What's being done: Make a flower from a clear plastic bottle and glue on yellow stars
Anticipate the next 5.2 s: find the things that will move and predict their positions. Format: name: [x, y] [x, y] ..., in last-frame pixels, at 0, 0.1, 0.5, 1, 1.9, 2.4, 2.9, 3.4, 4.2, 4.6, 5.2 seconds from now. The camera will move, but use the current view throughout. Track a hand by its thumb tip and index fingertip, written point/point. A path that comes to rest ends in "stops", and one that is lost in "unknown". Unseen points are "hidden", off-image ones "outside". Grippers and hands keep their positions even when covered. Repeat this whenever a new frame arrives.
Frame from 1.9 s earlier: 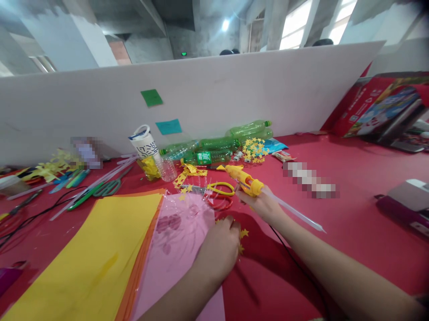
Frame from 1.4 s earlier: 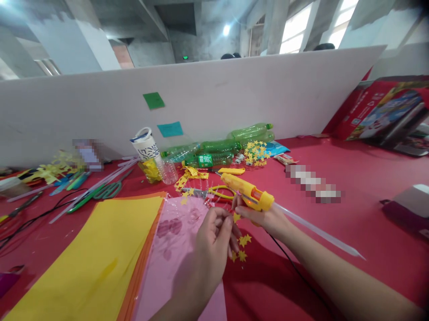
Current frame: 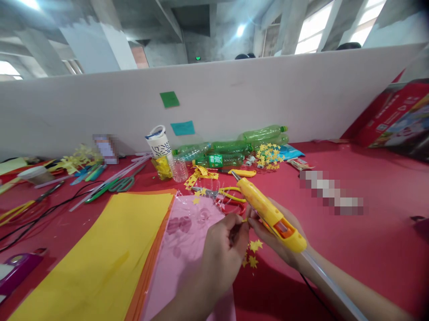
yellow hot glue gun: [269, 214] [272, 215] [266, 217] [260, 220] [259, 220] [276, 203] [248, 215] [247, 187] [231, 191] [233, 191] [223, 192]
clear plastic bottle flower: [203, 205] [203, 205] [203, 205] [203, 205] [203, 205] [203, 205] [203, 205] [203, 205] [207, 196] [207, 197] [206, 199]
yellow paper star: [245, 220] [246, 220] [210, 193] [212, 194] [212, 194] [221, 202] [221, 214] [195, 201] hidden hidden [211, 205]
left hand: [248, 224]/[247, 238] [246, 223]/[246, 234] [211, 198]/[213, 202] [212, 201]/[215, 206] [211, 202]/[215, 206] [221, 205]/[221, 217] [216, 217]/[213, 231] [199, 204]/[200, 198] [204, 207]/[208, 201] [206, 209]/[210, 207] [206, 211]/[198, 199]
right hand: [250, 220]/[254, 220] [251, 219]/[254, 220] [254, 230]/[254, 204] [248, 232]/[249, 213] [246, 231]/[254, 237] [251, 208]/[251, 209] [230, 216]/[232, 217] [229, 193]/[228, 193] [220, 197]/[218, 198] [220, 195]/[220, 196] [218, 202]/[217, 202]

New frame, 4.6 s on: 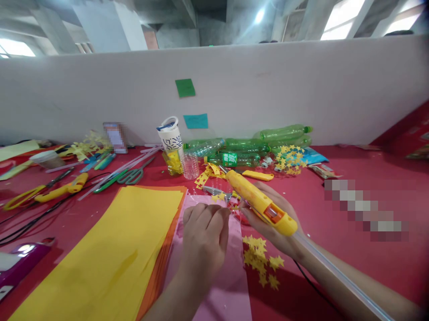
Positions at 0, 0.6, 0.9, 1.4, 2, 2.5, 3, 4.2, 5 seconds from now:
yellow hot glue gun: [261, 202] [247, 201] [244, 204] [246, 204] [262, 223] [259, 219] [253, 209] [249, 203] [274, 191]
clear plastic bottle flower: [227, 204] [225, 206] [225, 207] [225, 207] [225, 208] [225, 207] [225, 208] [226, 209] [229, 215]
left hand: [226, 219]/[230, 217] [225, 220]/[218, 207] [226, 222]/[221, 209] [227, 221]/[222, 212] [227, 224]/[221, 213] [226, 223]/[222, 213] [228, 224]/[226, 216] [227, 221]/[223, 215] [218, 225]/[228, 225]
right hand: [244, 205]/[246, 207] [240, 212]/[240, 213] [239, 216]/[241, 217] [238, 216]/[243, 217] [242, 218]/[240, 218] [244, 217]/[236, 219] [238, 216]/[241, 216] [236, 212]/[241, 211] [251, 201]/[255, 199]

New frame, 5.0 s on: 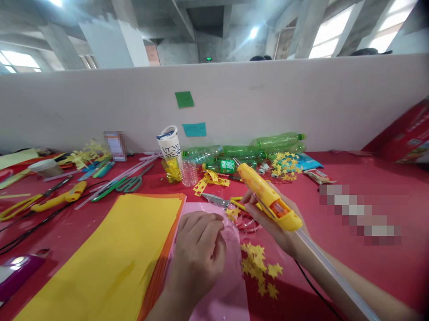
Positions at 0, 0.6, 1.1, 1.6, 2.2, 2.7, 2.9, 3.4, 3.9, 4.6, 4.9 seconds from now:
yellow hot glue gun: [268, 197] [282, 179] [287, 175] [284, 210] [282, 216] stops
clear plastic bottle flower: [227, 222] [224, 224] [224, 224] [224, 224] [228, 232] [222, 222] [209, 219] [189, 226] [196, 220] stops
left hand: [216, 232]/[226, 231] [221, 232]/[232, 219] [210, 215]/[213, 210] [188, 211]/[186, 206] [225, 247]/[226, 232] [227, 228]/[227, 217] [221, 226]/[221, 220] [205, 226]/[208, 219] [209, 225]/[207, 226] [210, 224]/[205, 221] [210, 226]/[203, 226]
right hand: [247, 207]/[251, 205] [259, 190]/[264, 196] [267, 185]/[267, 185] [302, 224]/[288, 211] [257, 224]/[259, 230] [258, 220]/[258, 226] [252, 218]/[249, 221] [241, 240]/[233, 246] [228, 239]/[221, 238] [226, 235]/[213, 238] [227, 239]/[217, 247]

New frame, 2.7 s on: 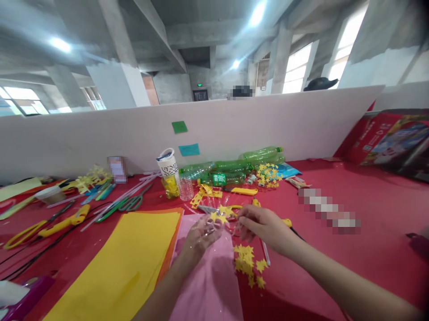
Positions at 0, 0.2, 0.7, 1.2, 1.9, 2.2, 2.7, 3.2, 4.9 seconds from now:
clear plastic bottle flower: [213, 223] [202, 221] [187, 226] [193, 225] [190, 223] [191, 223] [191, 223] [191, 221] [191, 217]
left hand: [218, 228]/[218, 221] [213, 227]/[213, 223] [201, 229]/[203, 224] [204, 229]/[202, 230] [204, 227]/[201, 226] [204, 228]/[198, 229] [206, 229]/[202, 229] [204, 224]/[201, 224] unknown
right hand: [240, 218]/[240, 224] [234, 216]/[232, 219] [221, 227]/[216, 230] [217, 233]/[210, 232] [214, 228]/[204, 230] [215, 232]/[207, 237] [217, 231]/[209, 228] [227, 223]/[219, 224] [213, 230]/[206, 229]

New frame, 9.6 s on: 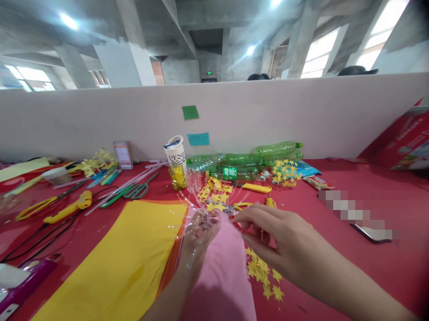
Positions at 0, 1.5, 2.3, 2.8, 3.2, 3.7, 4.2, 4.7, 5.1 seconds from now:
left hand: [221, 222]/[213, 215] [220, 224]/[210, 213] [222, 224]/[213, 215] [217, 220]/[211, 214] [218, 223]/[211, 214] [220, 224]/[213, 216] [218, 222]/[212, 214] [216, 225]/[213, 214] [207, 245]/[206, 212]
right hand: [249, 233]/[236, 226] [241, 231]/[234, 231] [237, 232]/[229, 228] [234, 237]/[234, 247] [233, 235]/[225, 232] [237, 232]/[243, 247] [243, 229]/[234, 231] [239, 202]/[236, 196] [240, 210]/[235, 213]

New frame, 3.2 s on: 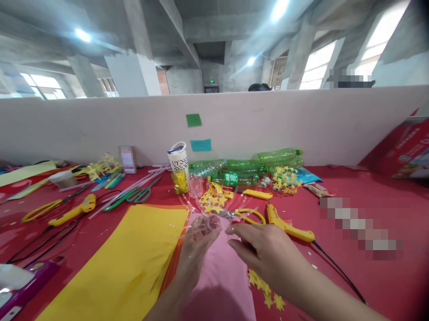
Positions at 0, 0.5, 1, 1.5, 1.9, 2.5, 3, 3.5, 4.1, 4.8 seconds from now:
yellow hot glue gun: [285, 226] [285, 226] [285, 226] [285, 226] [285, 226] [285, 226] [276, 222] [290, 209] [304, 215] [296, 215]
clear plastic bottle flower: [206, 220] [207, 219] [207, 219] [210, 220] [211, 225] [214, 223] [217, 230] stops
left hand: [220, 228]/[213, 218] [221, 228]/[215, 220] [219, 226]/[214, 218] [218, 230]/[214, 219] [208, 250]/[207, 216] [191, 213]/[192, 209] [199, 230]/[202, 216] [267, 296]/[275, 305] [264, 304]/[270, 306] [266, 310]/[269, 312]
right hand: [234, 239]/[226, 236] [238, 236]/[243, 251] [244, 233]/[235, 235] [240, 207]/[237, 201] [240, 215]/[236, 218] [240, 213]/[239, 215] [275, 223]/[276, 216] [289, 218]/[285, 213] [284, 218]/[278, 214] [281, 217]/[276, 213]

